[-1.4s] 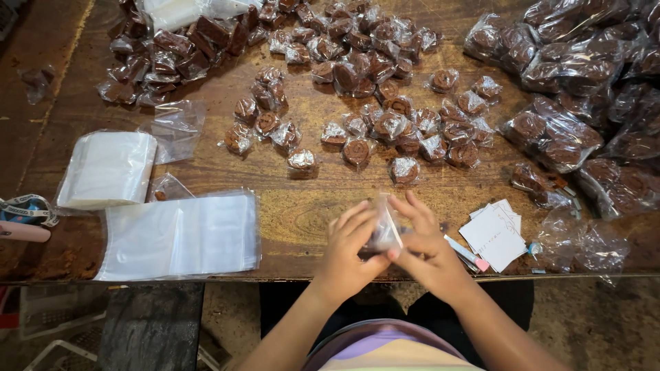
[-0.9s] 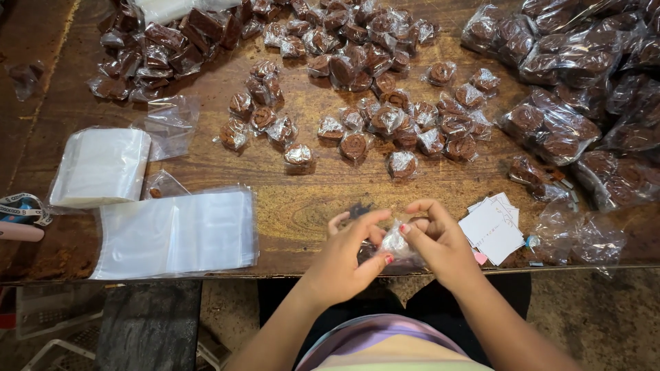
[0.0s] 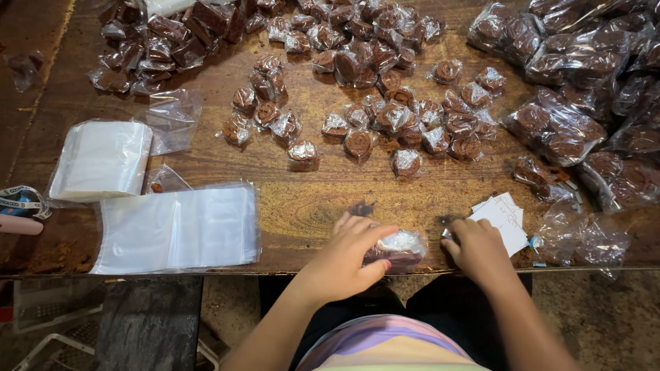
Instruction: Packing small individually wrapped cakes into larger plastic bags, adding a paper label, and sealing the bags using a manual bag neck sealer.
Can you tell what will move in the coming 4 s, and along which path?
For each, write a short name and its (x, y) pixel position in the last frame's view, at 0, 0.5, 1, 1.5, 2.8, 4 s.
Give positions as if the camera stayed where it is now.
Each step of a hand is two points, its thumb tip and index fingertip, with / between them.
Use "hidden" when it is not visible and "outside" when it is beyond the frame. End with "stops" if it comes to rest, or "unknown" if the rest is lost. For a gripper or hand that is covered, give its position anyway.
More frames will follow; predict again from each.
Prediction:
clear bag filled with cakes: (398, 250) (398, 247) (391, 241) (398, 231) (375, 240) (569, 47)
metal stapler with pink tip: (450, 233) (422, 247) (417, 235) (424, 237) (430, 204) (444, 233)
empty clear plastic bag: (179, 230) (179, 230) (179, 230) (179, 230) (179, 230) (180, 214)
left hand: (385, 266)/(399, 232) (386, 250)/(396, 227) (395, 252)/(394, 209) (395, 240)/(395, 243) (334, 213)/(338, 214) (220, 223)/(218, 220)
right hand: (444, 243)/(452, 234) (426, 248)/(415, 251) (399, 222)/(395, 215) (449, 233)/(417, 216) (418, 206)/(424, 196) (515, 51)/(522, 61)

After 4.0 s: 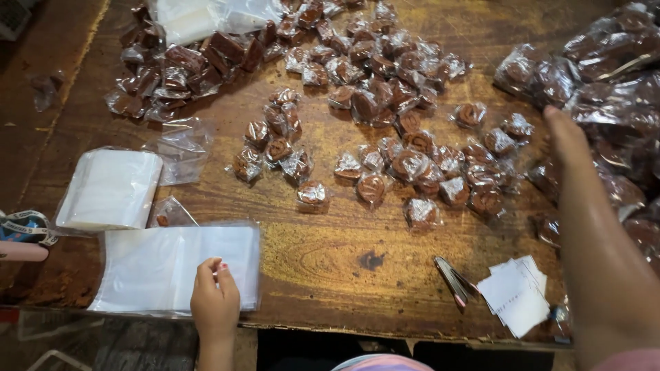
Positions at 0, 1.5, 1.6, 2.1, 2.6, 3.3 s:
empty clear plastic bag: (179, 268) (267, 278) (276, 259) (290, 272) (306, 283) (308, 286)
wrapped round chocolate cake: (421, 213) (373, 253) (371, 258) (377, 301) hidden hidden
wrapped round chocolate cake: (487, 201) (448, 276) (441, 279) stops
left hand: (222, 267)/(221, 262) (309, 279)/(320, 254) (326, 295)/(331, 258) (348, 314)/(354, 267) (364, 314)/(368, 272) (365, 314)/(370, 274)
right hand: (547, 107)/(554, 114) (367, 253)/(366, 227) (367, 266)/(360, 238) (367, 290)/(355, 273) (385, 276)/(373, 280) (422, 207)/(421, 182)

